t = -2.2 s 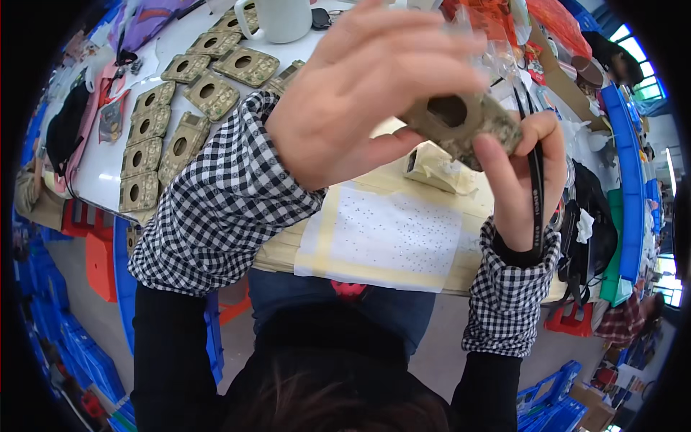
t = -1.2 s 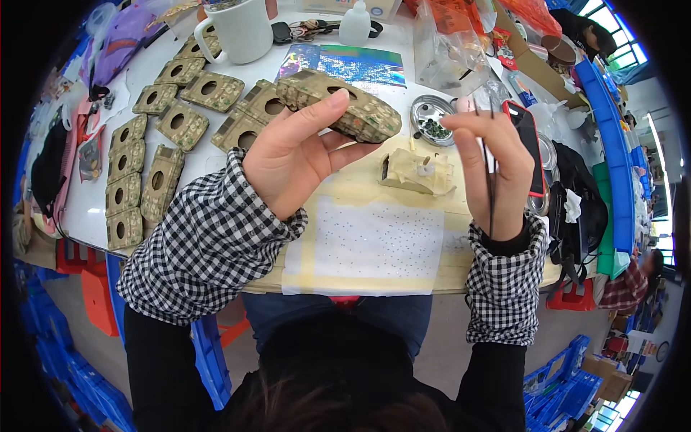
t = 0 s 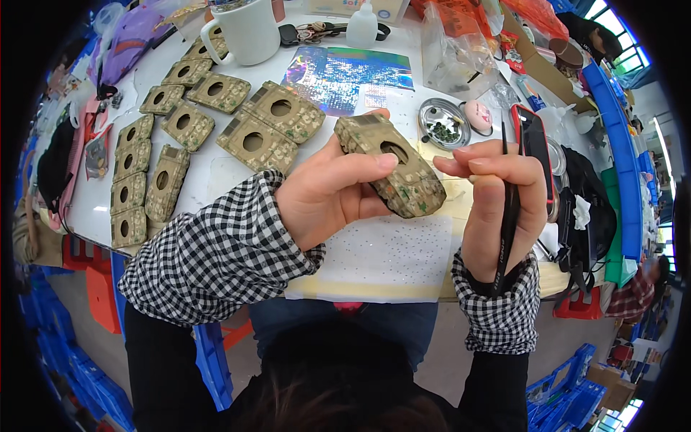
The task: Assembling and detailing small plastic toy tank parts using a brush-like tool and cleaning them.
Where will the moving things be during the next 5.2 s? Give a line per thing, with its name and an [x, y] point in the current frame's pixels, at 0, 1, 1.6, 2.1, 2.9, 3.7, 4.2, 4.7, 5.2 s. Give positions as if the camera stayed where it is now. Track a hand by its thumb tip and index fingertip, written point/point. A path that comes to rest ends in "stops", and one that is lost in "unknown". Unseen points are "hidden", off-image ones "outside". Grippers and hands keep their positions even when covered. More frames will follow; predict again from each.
camouflage toy tank hull: [391, 164] [385, 159] [344, 102] [348, 106] [348, 112] [351, 113] [353, 117] [347, 114] [345, 113]
black tweezers: [509, 211] [522, 207] [491, 211] [418, 216] [408, 217] stops
thin glue applicator stick: [471, 178] [478, 167] [437, 165] stops
left hand: [389, 151]/[398, 118] [380, 147]/[396, 121] [321, 82]/[350, 79] [320, 84]/[342, 85] [321, 86]/[342, 85] [325, 87]/[349, 86] [330, 88]/[348, 88] [321, 86]/[346, 85] [321, 85]/[342, 86]
right hand: [475, 177]/[476, 162] [502, 157]/[491, 153] [522, 260]/[483, 131] [382, 227]/[377, 222] [372, 229]/[367, 227] stops

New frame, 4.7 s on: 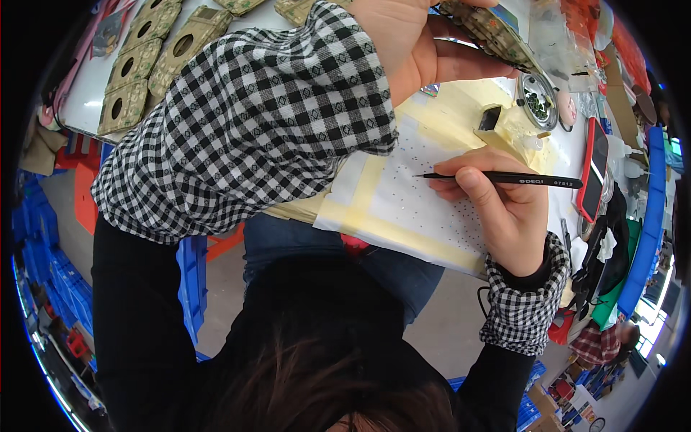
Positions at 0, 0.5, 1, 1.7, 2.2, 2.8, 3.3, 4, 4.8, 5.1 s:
camouflage toy tank hull: [489, 35] [490, 32] [494, 38] [495, 39] [498, 40] [502, 95] [496, 101] stops
black tweezers: [502, 177] [503, 177] [504, 179] [504, 180] [511, 180] [615, 218] [605, 211] [602, 212] stops
left hand: outside/[499, 7] outside/[497, 5] outside/[504, 11] outside/[506, 11] outside/[508, 15] [521, 79]/[513, 59] [510, 80]/[515, 73] [524, 87]/[512, 70] stops
right hand: [459, 172]/[445, 170] [462, 170]/[449, 168] [462, 174]/[449, 171] [464, 173]/[449, 170] [481, 170]/[463, 168] [600, 188]/[582, 162] [579, 176]/[566, 157] [573, 182]/[563, 162] [565, 184]/[562, 161] [566, 183]/[561, 159]

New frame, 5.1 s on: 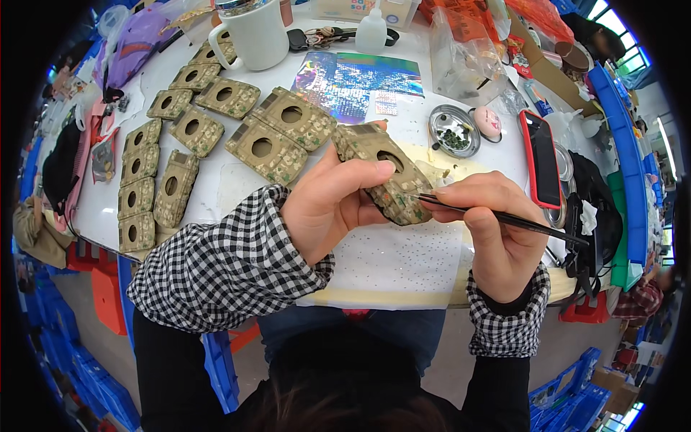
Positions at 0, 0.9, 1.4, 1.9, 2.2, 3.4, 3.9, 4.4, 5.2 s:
left hand: [387, 159]/[398, 131] [392, 158]/[400, 134] [390, 159]/[399, 134] [372, 154]/[374, 118] [380, 165]/[380, 122] [376, 157]/[382, 123] [385, 169]/[378, 124] [387, 170]/[376, 125] [387, 177]/[388, 128]
right hand: [455, 211]/[447, 193] [454, 213]/[446, 195] [454, 214]/[446, 197] [476, 213]/[462, 188] [467, 220]/[455, 196] [478, 230]/[460, 195] [504, 235]/[475, 192] [504, 242]/[474, 195] [458, 221]/[445, 199]

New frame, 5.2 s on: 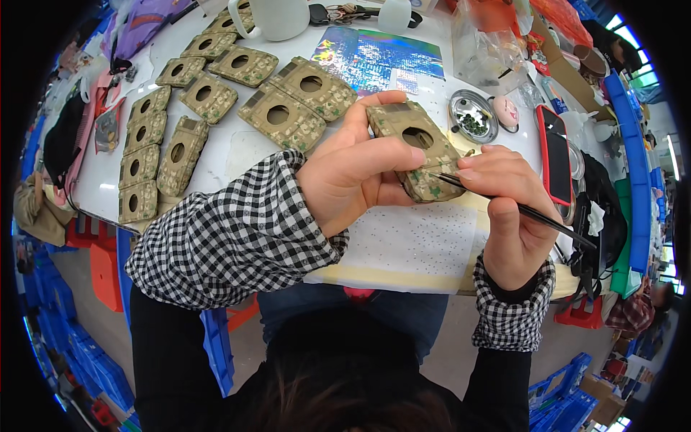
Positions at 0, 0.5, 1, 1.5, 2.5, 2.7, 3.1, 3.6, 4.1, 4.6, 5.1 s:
camouflage toy tank hull: [419, 149] [407, 122] [413, 140] [429, 169] [430, 176] [430, 175] [411, 142] [420, 159] [425, 169] [424, 168] [402, 130]
black tweezers: [517, 207] [553, 202] [501, 188] [548, 209] [530, 203] [541, 205] [508, 184] [537, 202] [523, 202] [530, 201] [504, 188]
thin glue applicator stick: [470, 153] [470, 153] [468, 154] [517, 185] [497, 179] [513, 176] [477, 154] [507, 174] [487, 173] [496, 170] [473, 152]
left hand: [412, 150]/[410, 105] [380, 100]/[396, 77] [393, 89]/[414, 102] [413, 112]/[433, 122] [415, 123]/[435, 129] [416, 121]/[433, 127] [389, 96]/[412, 105] [401, 112]/[421, 116] [407, 122]/[425, 124] [405, 120]/[424, 123] [373, 88]/[404, 96]
right hand: [483, 200]/[470, 177] [532, 162]/[531, 151] [474, 164]/[485, 153] [515, 185]/[520, 171] [498, 177]/[497, 169] [517, 174]/[511, 167] [490, 153]/[499, 151] [509, 172]/[507, 163] [490, 173]/[489, 165] [507, 166]/[502, 159] [483, 154]/[493, 148]

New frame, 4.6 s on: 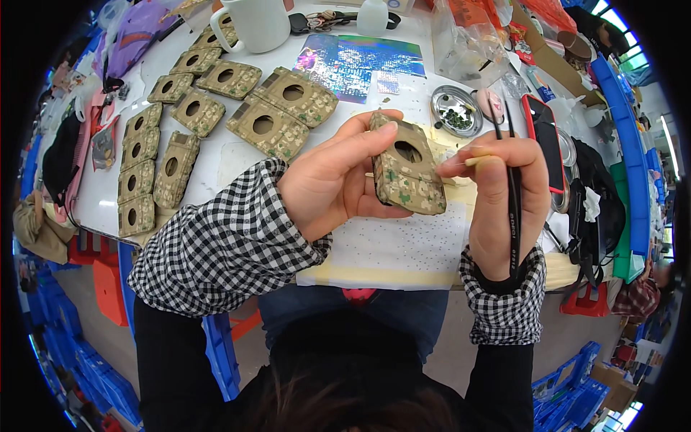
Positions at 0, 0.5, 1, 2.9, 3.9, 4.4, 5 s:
camouflage toy tank hull: [407, 165] [383, 131] [384, 133] [385, 137] [387, 136] [387, 136] [378, 182]
black tweezers: [513, 189] [490, 180] [525, 233] hidden [493, 211] [483, 281] [450, 268]
thin glue applicator stick: [475, 161] [455, 146] stops
left hand: [382, 120]/[405, 122] [351, 91]/[384, 97] [352, 93]/[387, 99] [352, 95]/[389, 106] [351, 92]/[392, 107] [351, 94]/[386, 97] [377, 161]/[389, 174]
right hand: [486, 156]/[482, 149] [466, 147]/[476, 140] [493, 226]/[493, 204] unknown

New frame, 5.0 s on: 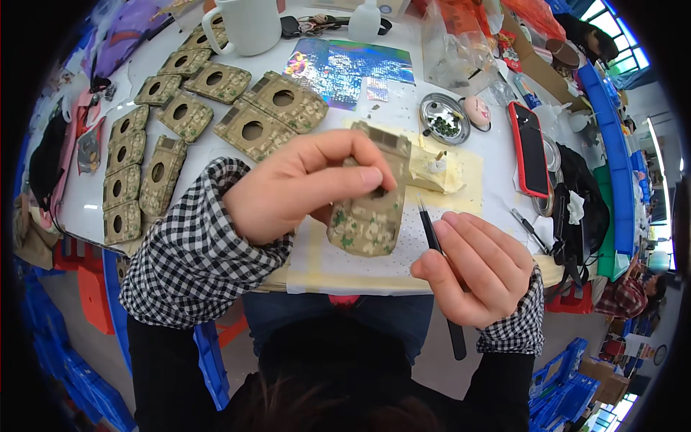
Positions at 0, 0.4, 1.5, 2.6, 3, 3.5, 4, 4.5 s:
black tweezers: [442, 275] [439, 253] [493, 206] [483, 194] [483, 194] [481, 222] [474, 230] [468, 233]
left hand: [370, 172]/[381, 184] [382, 181]/[386, 190] [388, 190]/[391, 190] [390, 204]/[390, 201] [388, 204]/[388, 201] [375, 193]/[397, 181] stops
right hand: [421, 261]/[436, 252] [427, 233]/[425, 226] [460, 218]/[466, 187] [467, 190]/[456, 180] [468, 188]/[455, 182] [438, 228]/[440, 210] [421, 238]/[430, 217] [412, 242]/[428, 217]

